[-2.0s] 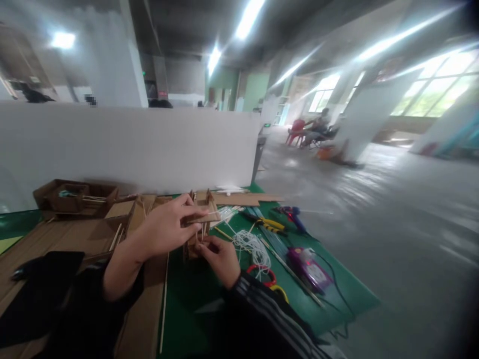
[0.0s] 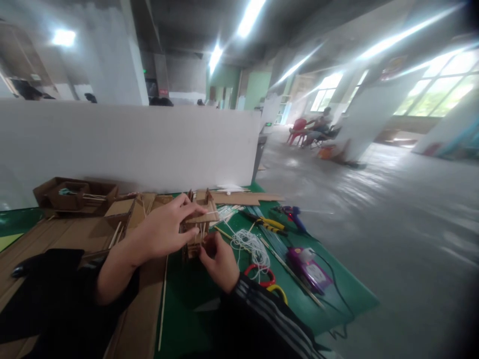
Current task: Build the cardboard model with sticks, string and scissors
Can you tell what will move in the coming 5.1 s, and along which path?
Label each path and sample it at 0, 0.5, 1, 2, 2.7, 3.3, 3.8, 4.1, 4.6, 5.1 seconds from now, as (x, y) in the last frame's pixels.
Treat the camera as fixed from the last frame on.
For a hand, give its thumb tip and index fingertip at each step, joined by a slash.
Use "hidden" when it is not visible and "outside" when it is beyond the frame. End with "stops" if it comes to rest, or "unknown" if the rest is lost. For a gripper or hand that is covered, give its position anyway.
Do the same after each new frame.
left hand: (196, 226)/(206, 212) (198, 280)/(202, 254) unknown
right hand: (202, 246)/(205, 243) (210, 249)/(205, 247) (209, 253)/(203, 247) (204, 257)/(198, 247) stops

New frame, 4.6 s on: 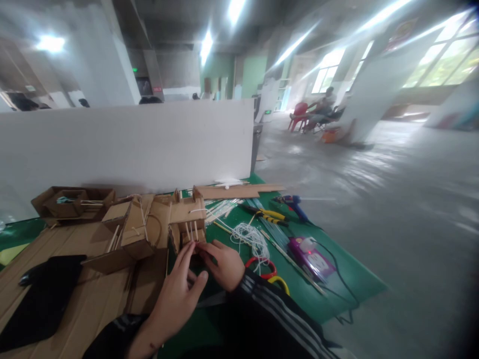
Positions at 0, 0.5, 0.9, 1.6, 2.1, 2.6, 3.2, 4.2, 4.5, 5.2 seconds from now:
short white string: (196, 231) (196, 236) (193, 240) (198, 250) (194, 252) (194, 251) (197, 251) (198, 253) (193, 251) (198, 250)
left hand: (202, 268)/(195, 242) (200, 270)/(195, 243) (196, 269)/(195, 262) (205, 273)/(205, 276) (201, 268)/(205, 272) (202, 268)/(204, 272) (202, 271)/(205, 279) (203, 276)/(208, 280) (198, 269)/(203, 274) (203, 276)/(205, 277)
right hand: (205, 253)/(195, 244) (201, 253)/(198, 246) (207, 255)/(204, 260) (206, 277)/(210, 289) (210, 272)/(208, 274) (206, 273)/(207, 281) (207, 269)/(208, 288) (207, 267)/(210, 286) stops

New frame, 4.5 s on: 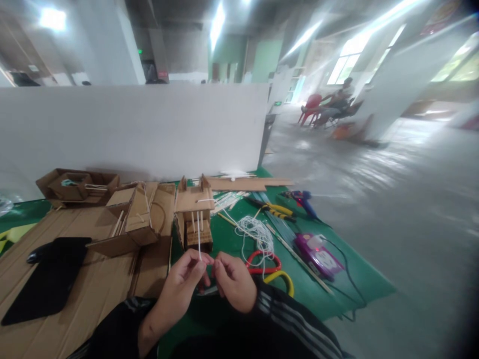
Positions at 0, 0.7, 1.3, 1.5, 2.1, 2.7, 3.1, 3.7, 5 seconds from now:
left hand: (204, 260)/(208, 265) (209, 267)/(211, 268) (206, 264)/(208, 265) (204, 260)/(203, 260) (206, 261)/(201, 263) (204, 262)/(204, 260) (203, 262)/(205, 262) (203, 263)/(207, 263) (205, 272)/(211, 268)
right hand: (212, 259)/(215, 277) (214, 260)/(217, 277) (212, 263)/(212, 274) (213, 260)/(210, 265) (210, 259)/(208, 261) (211, 254)/(212, 261) (210, 256)/(211, 262) (207, 259)/(209, 262) (210, 276)/(214, 272)

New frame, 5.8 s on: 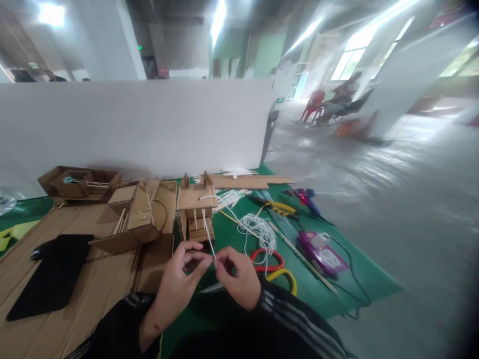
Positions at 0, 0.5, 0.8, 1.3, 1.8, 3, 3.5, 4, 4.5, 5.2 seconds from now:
short white string: (210, 239) (208, 238) (208, 237) (209, 237) (210, 237) (213, 239) (212, 236) (201, 222) (202, 225) (204, 225)
left hand: (208, 257)/(200, 248) (210, 259)/(205, 255) (209, 261)/(210, 263) (208, 261)/(209, 266) (212, 267)/(212, 257) (210, 266)/(210, 273) (206, 261)/(205, 257) (203, 259)/(202, 250) (202, 261)/(198, 233) (201, 260)/(200, 232)
right hand: (215, 266)/(215, 267) (213, 260)/(216, 265) (213, 258)/(216, 264) (213, 259)/(217, 265) (213, 257)/(217, 264) (219, 253)/(222, 260) (217, 246)/(218, 253) (209, 228)/(207, 230) (211, 233)/(209, 236) (212, 234)/(211, 237)

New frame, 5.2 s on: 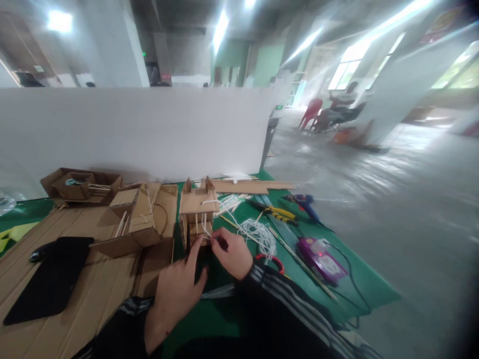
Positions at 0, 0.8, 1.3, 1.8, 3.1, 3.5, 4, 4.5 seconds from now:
short white string: (204, 229) (202, 236) (199, 236) (203, 242) (189, 232) stops
blue hot glue gun: (305, 203) (305, 203) (301, 201) (335, 244) (222, 238) (226, 238) stops
left hand: (201, 265)/(200, 236) (201, 265)/(200, 239) (203, 264)/(199, 240) (207, 266)/(204, 282) (185, 248)/(180, 265) stops
right hand: (213, 239)/(212, 241) (326, 203)/(335, 215) (304, 191)/(301, 196) (306, 247)/(302, 246) (223, 249)/(235, 253) (227, 250)/(237, 255) (224, 251)/(231, 253) (225, 249)/(232, 253)

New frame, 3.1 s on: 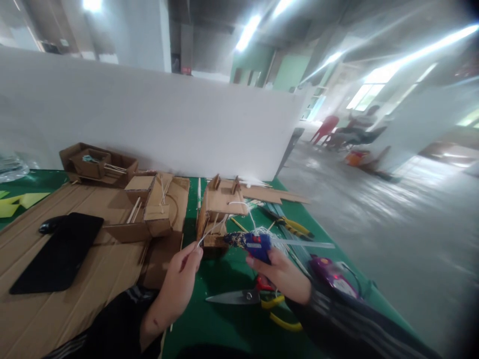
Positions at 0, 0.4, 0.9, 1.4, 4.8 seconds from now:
blue hot glue gun: (253, 245) (256, 247) (255, 247) (256, 246) (327, 217)
left hand: (204, 247)/(197, 264) (205, 248)/(196, 265) (205, 247)/(197, 264) (206, 247)/(197, 265) (219, 240)/(218, 235)
right hand: (245, 256)/(254, 262) (248, 257)/(255, 264) (245, 258)/(249, 260) (247, 256)/(251, 261) (348, 241)/(355, 234)

